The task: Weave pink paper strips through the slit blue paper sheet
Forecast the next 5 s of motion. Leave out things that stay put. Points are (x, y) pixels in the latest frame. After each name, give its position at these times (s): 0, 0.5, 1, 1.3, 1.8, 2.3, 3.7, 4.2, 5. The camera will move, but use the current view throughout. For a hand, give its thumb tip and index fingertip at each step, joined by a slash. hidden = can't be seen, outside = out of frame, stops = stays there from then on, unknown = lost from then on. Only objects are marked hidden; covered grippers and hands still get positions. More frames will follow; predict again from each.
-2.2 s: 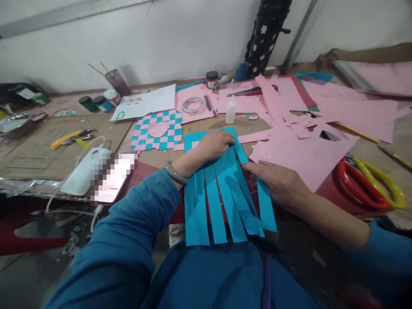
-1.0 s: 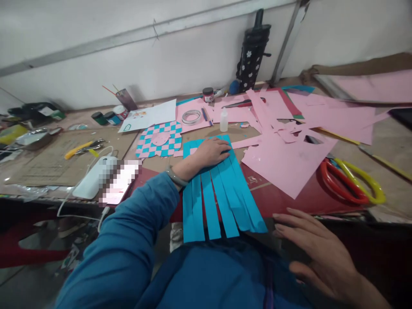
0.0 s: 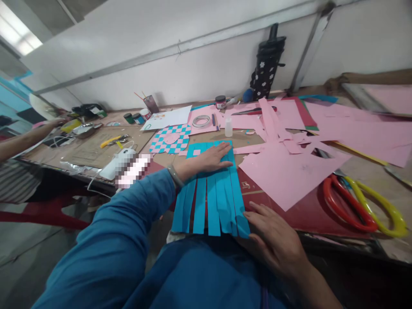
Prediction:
slit blue paper sheet: (211, 187) (211, 181) (208, 185) (203, 186) (210, 186) (210, 187) (206, 188) stops
long pink paper strip: (268, 120) (268, 120) (268, 120) (268, 120) (268, 120) (268, 120) (270, 120) (274, 113) (283, 91)
left hand: (231, 163)/(230, 146) (198, 200)/(195, 179) (196, 213)/(196, 190) (193, 227)/(198, 199) (201, 178)/(200, 159) (199, 182)/(200, 162) (195, 198)/(201, 181) (194, 198)/(201, 181) (198, 198)/(201, 180)
right hand: (252, 232)/(242, 217) (236, 231)/(224, 214) (229, 231)/(220, 201) (229, 231)/(219, 198) (215, 203)/(214, 178) (220, 207)/(219, 181) (268, 125)/(274, 119) (274, 118)/(279, 113) (289, 100)/(301, 95)

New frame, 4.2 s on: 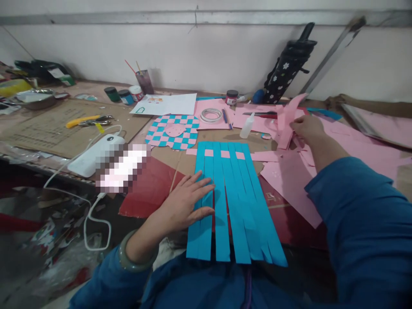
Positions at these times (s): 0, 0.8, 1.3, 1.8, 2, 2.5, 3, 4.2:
long pink paper strip: (288, 120) (309, 100) (324, 120) (245, 152) (234, 173) (230, 172) hidden (218, 162)
left hand: (216, 212)/(215, 187) (216, 210)/(215, 186) (215, 209)/(214, 186) (185, 234)/(201, 218) (189, 240)/(204, 221) (188, 233)/(204, 218) (179, 228)/(198, 218) (209, 182)/(206, 166)
right hand: (286, 125)/(290, 122) (313, 110)/(322, 108) (328, 111)/(329, 110) (267, 157)/(263, 151) (242, 170)/(238, 168) (219, 181)/(212, 171) unknown

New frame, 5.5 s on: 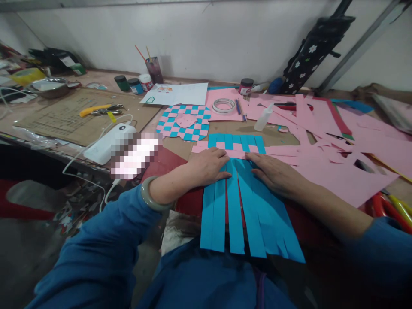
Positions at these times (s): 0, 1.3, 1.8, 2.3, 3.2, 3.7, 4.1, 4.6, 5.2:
long pink paper strip: (239, 154) (236, 152) (236, 152) (239, 153) (240, 159) (239, 158) (251, 165) stops
left hand: (231, 175)/(227, 160) (260, 183)/(256, 159) (260, 183)/(256, 159) (260, 184)/(258, 164) (265, 191)/(261, 167) (265, 191)/(262, 170) (246, 152)/(250, 148) (253, 158)/(254, 149) (253, 157)/(252, 151)
right hand: (253, 167)/(243, 156) (272, 150)/(261, 145) (276, 150)/(266, 145) (273, 148)/(258, 141) (264, 147)/(265, 126) (262, 146)/(260, 129) (261, 146)/(259, 127) (262, 148)/(258, 128) (261, 149)/(256, 126)

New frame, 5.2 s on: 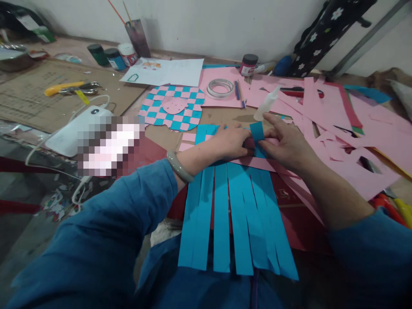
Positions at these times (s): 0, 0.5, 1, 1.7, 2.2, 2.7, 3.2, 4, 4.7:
left hand: (249, 151)/(249, 144) (249, 151)/(247, 146) (249, 151)/(247, 145) (249, 153)/(259, 132) (244, 152)/(261, 131) (246, 154)/(252, 133) (248, 155)/(251, 132) (244, 152)/(251, 130) (263, 192)/(249, 172)
right hand: (260, 142)/(255, 115) (258, 143)/(250, 121) (257, 142)/(247, 122) (259, 138)/(253, 122) (260, 139)/(252, 121) (253, 139)/(247, 127) (256, 136)/(248, 117) (257, 136)/(252, 124) (255, 136)/(250, 118)

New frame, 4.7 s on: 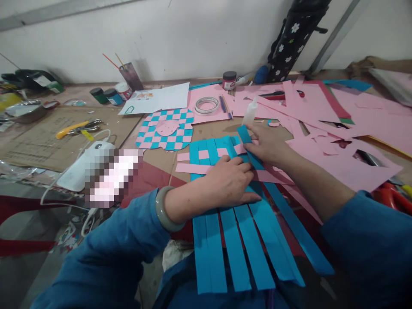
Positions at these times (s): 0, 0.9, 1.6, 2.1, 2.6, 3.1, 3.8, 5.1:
left hand: (262, 199)/(247, 180) (263, 201)/(249, 179) (249, 173)/(240, 157) (252, 174)/(243, 159) (253, 173)/(244, 159) (254, 172)/(243, 155) stops
right hand: (246, 144)/(239, 128) (245, 146)/(241, 128) (244, 146)/(242, 128) (249, 139)/(244, 120) (251, 139)/(247, 117) (252, 141)/(245, 118) (253, 140)/(246, 121) (247, 147)/(238, 129)

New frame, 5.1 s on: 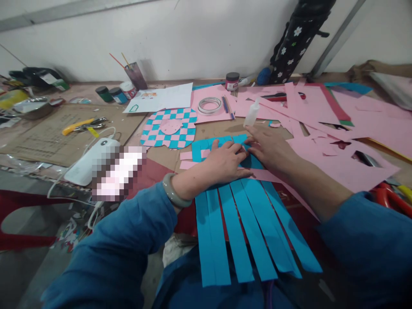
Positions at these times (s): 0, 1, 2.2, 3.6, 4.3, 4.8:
long pink paper strip: (245, 173) (245, 173) (228, 175) (229, 179) (219, 174) (220, 165)
left hand: (254, 172)/(247, 155) (220, 207)/(221, 193) (220, 184)/(217, 161) (194, 209)/(198, 196) (193, 210)/(198, 197) (202, 181)/(199, 167)
right hand: (248, 146)/(240, 128) (245, 152)/(234, 137) (231, 160)/(224, 144) (239, 158)/(227, 148) (225, 167)/(217, 160) (224, 158)/(216, 151)

